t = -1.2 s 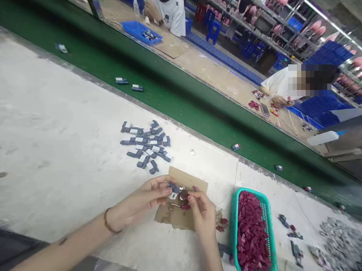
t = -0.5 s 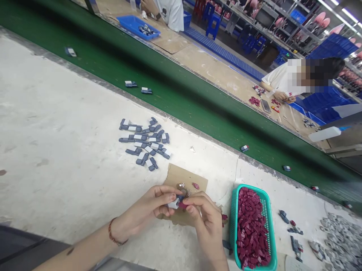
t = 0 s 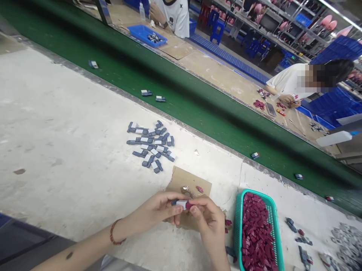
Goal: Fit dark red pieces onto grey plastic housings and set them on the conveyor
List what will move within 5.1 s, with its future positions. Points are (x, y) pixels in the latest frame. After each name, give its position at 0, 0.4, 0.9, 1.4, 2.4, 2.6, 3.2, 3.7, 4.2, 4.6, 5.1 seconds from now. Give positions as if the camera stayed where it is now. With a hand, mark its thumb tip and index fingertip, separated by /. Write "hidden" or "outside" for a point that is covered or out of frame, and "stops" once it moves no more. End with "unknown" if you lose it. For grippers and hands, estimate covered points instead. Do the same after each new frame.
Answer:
grey plastic housing: (180, 205) (194, 209) (230, 154) (242, 141) stops
grey plastic housing: (161, 99) (161, 99) (161, 99) (161, 99) (194, 178) (184, 182) (182, 192) (185, 199) (219, 206) (246, 154) (250, 151)
grey plastic housing: (147, 93) (147, 93) (147, 93) (147, 93) (147, 93) (147, 93) (147, 93) (147, 93) (147, 93) (147, 93) (174, 136)
dark red plastic piece: (188, 205) (202, 210) (236, 156) (246, 144) stops
dark red plastic piece: hidden hidden hidden hidden (200, 198) (192, 193) (198, 197) (192, 202) (222, 208) (252, 156) (254, 155)
left hand: (187, 206)/(192, 203) (188, 210)/(191, 220) (212, 151)/(214, 147) (199, 126)/(201, 118) (189, 173)/(186, 176) (181, 189)/(178, 181) (181, 201)/(185, 194) (184, 208)/(188, 201) (203, 209)/(208, 203) (233, 152)/(236, 148) (226, 137)/(225, 135)
right hand: (191, 206)/(188, 207) (194, 208)/(191, 211) (258, 217)/(253, 208) (253, 214)/(247, 210) (193, 197)/(192, 206) (191, 195)/(189, 206) (202, 199)/(200, 206) (192, 203)/(191, 210) (210, 207)/(205, 209) (256, 219)/(249, 220) (254, 221)/(249, 215)

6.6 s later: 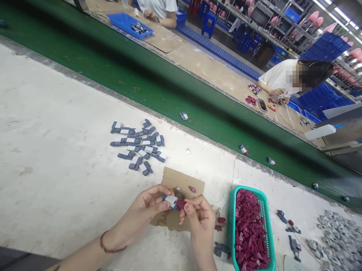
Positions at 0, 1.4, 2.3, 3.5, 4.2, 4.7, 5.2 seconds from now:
grey plastic housing: (170, 202) (263, 158) stops
grey plastic housing: (184, 116) hidden (197, 192) (168, 203) (170, 209) (198, 207) (218, 135)
dark red plastic piece: (180, 204) hidden (264, 157) stops
dark red plastic piece: hidden hidden (202, 206) (188, 202) (178, 208) (205, 208) (229, 139)
left hand: (172, 200)/(170, 196) (197, 125)/(199, 122) (187, 184)/(179, 187) (173, 207)/(172, 211) (174, 211)/(177, 215) (189, 208)/(191, 208) (204, 132)/(203, 131)
right hand: (186, 202)/(183, 206) (255, 210)/(248, 205) (194, 201)/(190, 201) (191, 203)/(188, 202) (178, 209)/(174, 210) (209, 211)/(204, 210) (251, 199)/(244, 197)

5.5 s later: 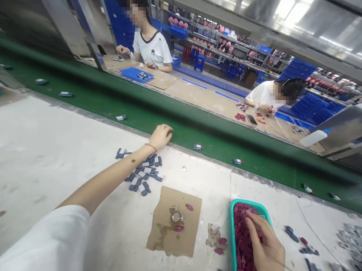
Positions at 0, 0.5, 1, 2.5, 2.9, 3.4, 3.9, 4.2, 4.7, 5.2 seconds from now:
grey plastic housing: (121, 117) (130, 122) (147, 160) (145, 216) (146, 225) (151, 222) (159, 228) (179, 225) (194, 152) (194, 149)
dark red plastic piece: (247, 213) (181, 214) (168, 206) (161, 210) (154, 216) (156, 216) (165, 223) (188, 222) (200, 153) (197, 150)
left hand: (172, 134)/(172, 132) (136, 122)/(134, 117) (152, 155)/(149, 161) (152, 210)/(158, 233) (153, 215)/(156, 245) (155, 217)/(154, 244) (167, 233)/(163, 250) (180, 233)/(180, 240) (196, 150)/(196, 152) (156, 168)/(159, 164)
right hand: (246, 222)/(243, 216) (186, 218)/(181, 219) (177, 217)/(168, 219) (176, 219)/(175, 220) (166, 227)/(163, 225) (165, 226)/(165, 226) (169, 230)/(167, 235) (188, 230)/(184, 232) (244, 222)/(239, 220) (203, 223)/(200, 222)

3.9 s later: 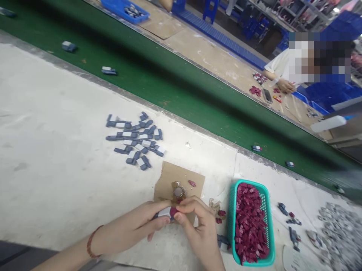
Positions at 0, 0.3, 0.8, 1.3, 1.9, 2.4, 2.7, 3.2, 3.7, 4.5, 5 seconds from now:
grey plastic housing: (165, 214) (188, 211) (211, 128) (212, 125) stops
grey plastic housing: (158, 134) (158, 134) (156, 136) (155, 137) (156, 145) (163, 182) (168, 193) (168, 203) (171, 204) (204, 132) (258, 152)
grey plastic housing: (109, 71) (109, 71) (109, 71) (109, 71) (109, 71) (109, 71) (109, 71) (109, 71) (109, 71) (109, 71) (209, 118)
dark red plastic piece: (173, 213) (201, 215) (223, 131) (219, 127) (219, 127) (219, 127) (219, 127) hidden hidden hidden hidden
dark red plastic piece: hidden hidden hidden (203, 196) (180, 189) (188, 190) (190, 192) (180, 200) (180, 202) (212, 135) (263, 154)
left hand: (173, 215)/(169, 226) (187, 212)/(185, 217) (206, 125)/(204, 128) (158, 142)/(160, 137) (162, 148)/(164, 142) (165, 182)/(164, 177) (168, 199)/(168, 190) (167, 211)/(172, 200) (174, 214)/(177, 204) (213, 138)/(214, 136) (199, 121)/(203, 118)
right hand: (176, 211)/(174, 216) (196, 212)/(191, 212) (249, 202)/(242, 198) (210, 204)/(207, 202) (181, 195)/(171, 192) (187, 194)/(180, 192) (191, 197)/(186, 196) (180, 206)/(175, 206) (182, 211)/(176, 209) (255, 213)/(246, 207) (255, 214)/(251, 201)

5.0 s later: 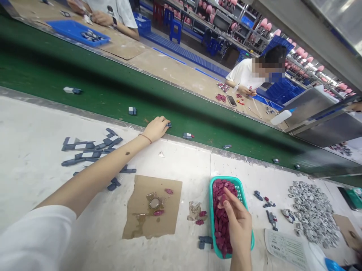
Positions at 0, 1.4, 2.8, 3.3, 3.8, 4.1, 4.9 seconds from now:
grey plastic housing: (168, 124) (105, 198) (125, 217) (164, 205) (183, 130) (187, 133) (187, 133)
grey plastic housing: (132, 111) (132, 111) (132, 111) (132, 111) (132, 111) (206, 137) (150, 165)
dark red plastic piece: (223, 198) (148, 198) (128, 212) (172, 205) (181, 129) (183, 129) (192, 132)
left hand: (169, 128)/(173, 125) (124, 196)/(132, 193) (143, 217)/(137, 235) (168, 209)/(169, 213) (181, 130)/(182, 128) (200, 138)/(204, 134) (162, 171)/(155, 170)
right hand: (224, 201)/(222, 191) (159, 199)/(158, 198) (148, 214)/(139, 215) (177, 210)/(170, 206) (219, 208)/(217, 200) (218, 200)/(213, 196) (184, 197)/(181, 195)

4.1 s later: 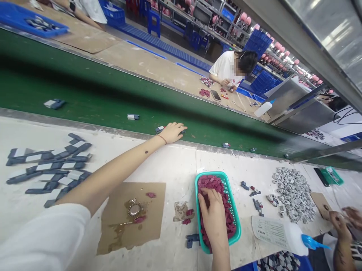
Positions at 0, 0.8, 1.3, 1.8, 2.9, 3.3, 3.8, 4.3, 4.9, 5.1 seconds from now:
grey plastic housing: (183, 132) (133, 168) (101, 197) (93, 211) (92, 222) (146, 178) (170, 144) (186, 123) stops
grey plastic housing: (133, 117) (133, 117) (133, 117) (133, 117) (133, 117) (133, 117) (133, 117) (140, 132) (149, 149) (96, 176)
dark red plastic piece: hidden (153, 197) (111, 206) (113, 207) (91, 217) (153, 178) (178, 143) (191, 125) stops
dark red plastic piece: hidden hidden hidden hidden hidden hidden hidden (212, 203) (151, 206) (132, 205)
left hand: (183, 134)/(187, 130) (134, 173)/(128, 173) (91, 200)/(99, 190) (82, 213)/(107, 200) (110, 217)/(99, 240) (157, 178)/(157, 185) (187, 132)/(189, 125) (205, 138)/(206, 132) (161, 144)/(159, 148) (111, 170)/(116, 167)
right hand: (202, 194)/(198, 192) (164, 198)/(161, 195) (130, 205)/(125, 214) (132, 203)/(132, 205) (120, 216)/(116, 221) (165, 202)/(161, 192) (208, 204)/(203, 201) (215, 203)/(212, 200) (150, 201)/(148, 209) (131, 203)/(129, 211)

